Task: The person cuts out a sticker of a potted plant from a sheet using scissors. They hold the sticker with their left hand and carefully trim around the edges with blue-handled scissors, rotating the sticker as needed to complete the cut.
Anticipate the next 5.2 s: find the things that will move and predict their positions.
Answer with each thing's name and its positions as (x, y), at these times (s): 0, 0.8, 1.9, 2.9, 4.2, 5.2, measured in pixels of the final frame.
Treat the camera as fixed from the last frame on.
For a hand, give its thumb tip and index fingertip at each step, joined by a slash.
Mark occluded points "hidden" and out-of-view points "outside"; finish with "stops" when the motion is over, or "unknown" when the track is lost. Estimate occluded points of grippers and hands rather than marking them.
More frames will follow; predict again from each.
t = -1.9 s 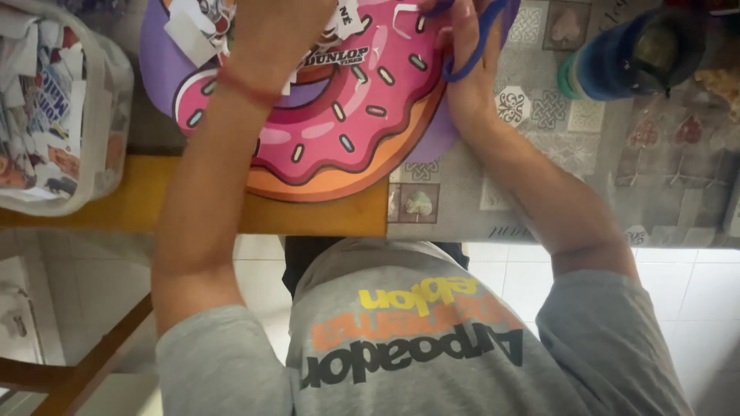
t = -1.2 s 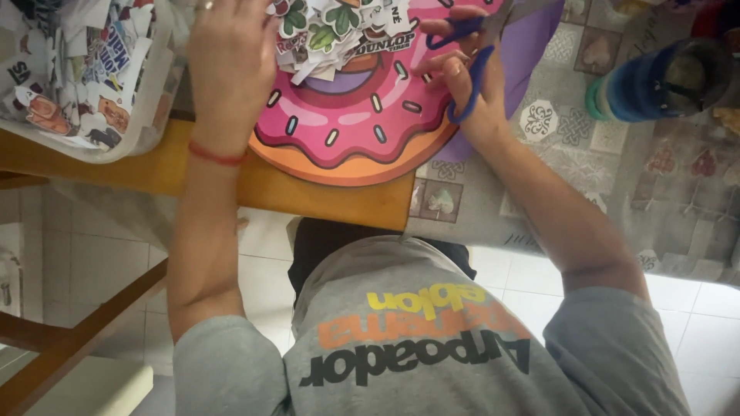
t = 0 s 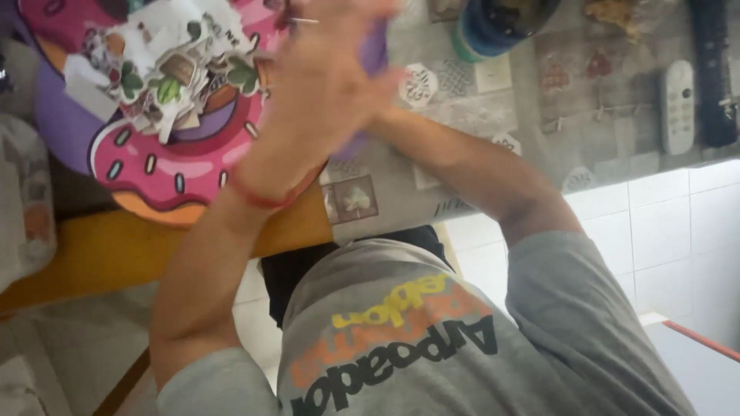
blue-handled scissors: (291, 34) (274, 29) (295, 33) (282, 44) (295, 22) outside
blue mate cup with straw: (504, 21) (507, 37) (335, 264) (422, 242) outside (473, 2)
potted plant sticker: (249, 75) (249, 75) (249, 75) (249, 75) (249, 75) outside
left hand: (383, 54)/outside (508, 106)/outside (372, 300)/(304, 214) (430, 295)/(404, 197) (505, 43)/outside (261, 13)/(277, 41)
right hand: (281, 55)/(291, 26) (270, 60)/(267, 28) (275, 67)/(278, 41) (276, 75)/(273, 44) (266, 65)/(275, 34) (276, 38)/(282, 10)

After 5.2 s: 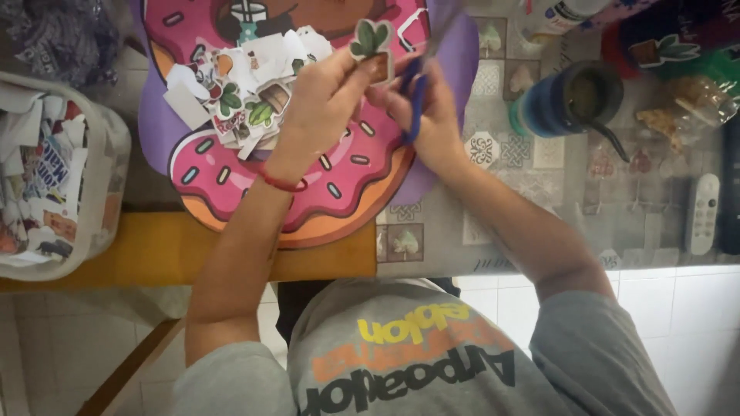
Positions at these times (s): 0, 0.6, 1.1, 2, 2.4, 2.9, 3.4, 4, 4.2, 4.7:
blue-handled scissors: (423, 64) (363, 114) (369, 111) (371, 108) (371, 107) stops
potted plant sticker: (371, 52) (336, 44) (336, 48) (338, 50) (342, 53) (343, 54) (347, 59) (349, 63) (347, 66) (350, 70)
left hand: (380, 68)/(382, 91) (336, 60)/(328, 90) (344, 68)/(345, 83) (347, 70)/(345, 88) (352, 73)/(352, 92) (354, 75)/(350, 97) (358, 78)/(352, 107) (360, 80)/(351, 113) (354, 76)/(348, 108) (351, 72)/(337, 106)
right hand: (385, 89)/(398, 68) (352, 162)/(354, 138) (357, 157)/(355, 138) (357, 155)/(361, 140) (362, 154)/(360, 138) (360, 151)/(363, 137) (359, 151)/(361, 132) (364, 150)/(360, 130) (363, 151)/(360, 133) (362, 152)/(361, 137)

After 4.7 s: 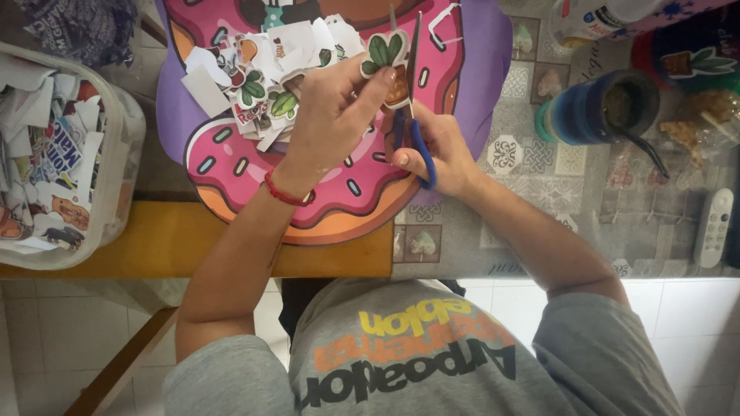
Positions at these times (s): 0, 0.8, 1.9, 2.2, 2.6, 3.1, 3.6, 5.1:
potted plant sticker: (388, 68) (389, 69) (384, 47) (391, 60) (390, 58) (393, 58) (399, 66) (398, 66)
left hand: (390, 70)/(370, 104) (390, 71)/(373, 102) (377, 58)/(389, 71) (386, 67)/(393, 80) (380, 63)/(390, 74) (373, 54)/(374, 78) (385, 66)/(386, 77) (384, 64)/(386, 79)
right hand: (396, 154)/(389, 137) (396, 156)/(391, 141) (393, 156)/(391, 138) (397, 156)/(388, 134) (396, 155)/(393, 139) (389, 162)/(386, 144) stops

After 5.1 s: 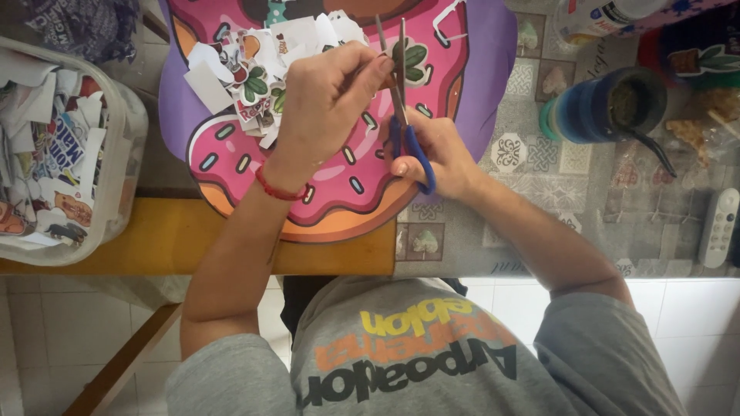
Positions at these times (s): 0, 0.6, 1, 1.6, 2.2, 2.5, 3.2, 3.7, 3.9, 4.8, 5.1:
blue-handled scissors: (400, 109) (400, 108) (402, 109) (401, 108) (418, 108) (416, 108) (421, 109) (421, 107) (421, 107) (420, 102) (420, 100)
potted plant sticker: (402, 64) (403, 64) (406, 72) (406, 72) (411, 74) (407, 71) (408, 79) (420, 75) stops
left hand: (388, 61)/(390, 76) (379, 60)/(387, 72) (385, 66)/(387, 83) (385, 65)/(388, 83) (399, 82)/(403, 92) (396, 79)/(375, 110) (393, 76)/(388, 98) (406, 83)/(383, 110) (404, 82)/(378, 110) (408, 82)/(390, 110) (407, 82)/(384, 110)
right hand: (393, 165)/(388, 146) (393, 164)/(389, 145) (395, 166)/(387, 143) (391, 165)/(389, 145) (411, 158)/(383, 119) (417, 158)/(393, 142) (418, 158)/(389, 145) (417, 157)/(392, 149) (415, 155)/(396, 153) (412, 154)/(402, 137) (413, 151)/(404, 147)

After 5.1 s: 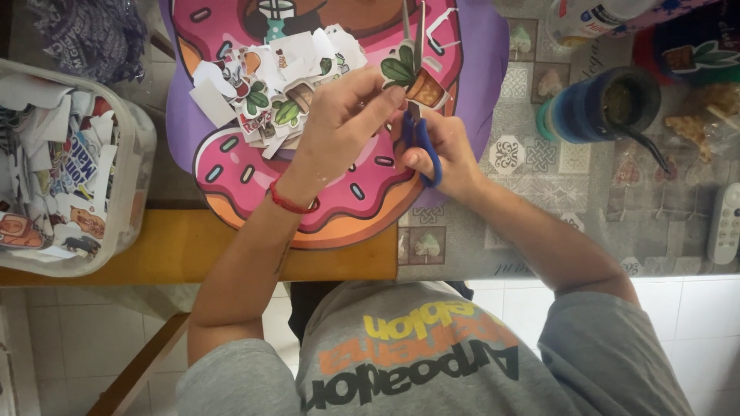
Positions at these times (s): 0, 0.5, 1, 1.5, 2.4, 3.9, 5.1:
potted plant sticker: (414, 77) (404, 75) (390, 81) (402, 90) (404, 95) (380, 84) (375, 71)
left hand: (400, 90)/(380, 118) (390, 83)/(380, 111) (377, 68)/(367, 102) (387, 78)/(383, 106) (392, 83)/(391, 106) (373, 66)/(371, 88) (389, 78)/(369, 106)
right hand: (408, 156)/(401, 152) (404, 153)/(399, 142) (398, 159)/(395, 148) (403, 160)/(392, 140) (404, 156)/(396, 141) (400, 155)/(398, 148) (395, 163)/(388, 143)

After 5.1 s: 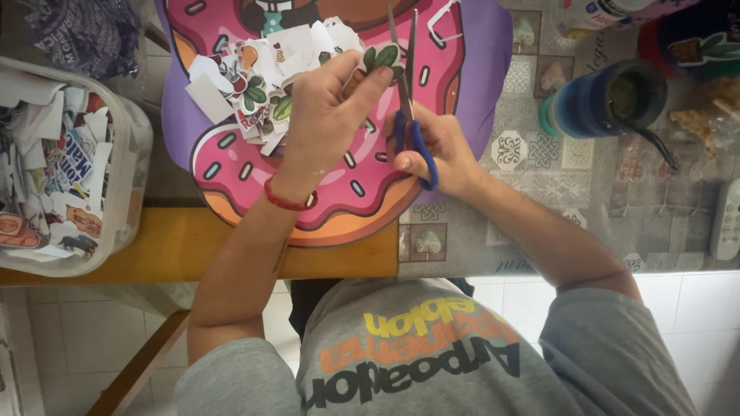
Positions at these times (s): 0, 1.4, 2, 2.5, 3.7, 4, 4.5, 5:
blue-handled scissors: (407, 107) (395, 116) (396, 118) (410, 106) (401, 106) (398, 116) (402, 107) (402, 108)
potted plant sticker: (375, 66) (353, 69) (356, 72) (371, 57) (366, 59) (358, 62) (367, 58) (364, 55)
left hand: (390, 73)/(369, 102) (371, 73)/(333, 98) (374, 75)/(334, 98) (370, 71)/(376, 92) (372, 69)/(364, 92) (370, 67)/(361, 93) stops
right hand: (395, 160)/(388, 140) (390, 171)/(392, 151) (393, 173)/(394, 155) (419, 157)/(401, 148) (393, 157)/(393, 148) (389, 162)/(389, 152) stops

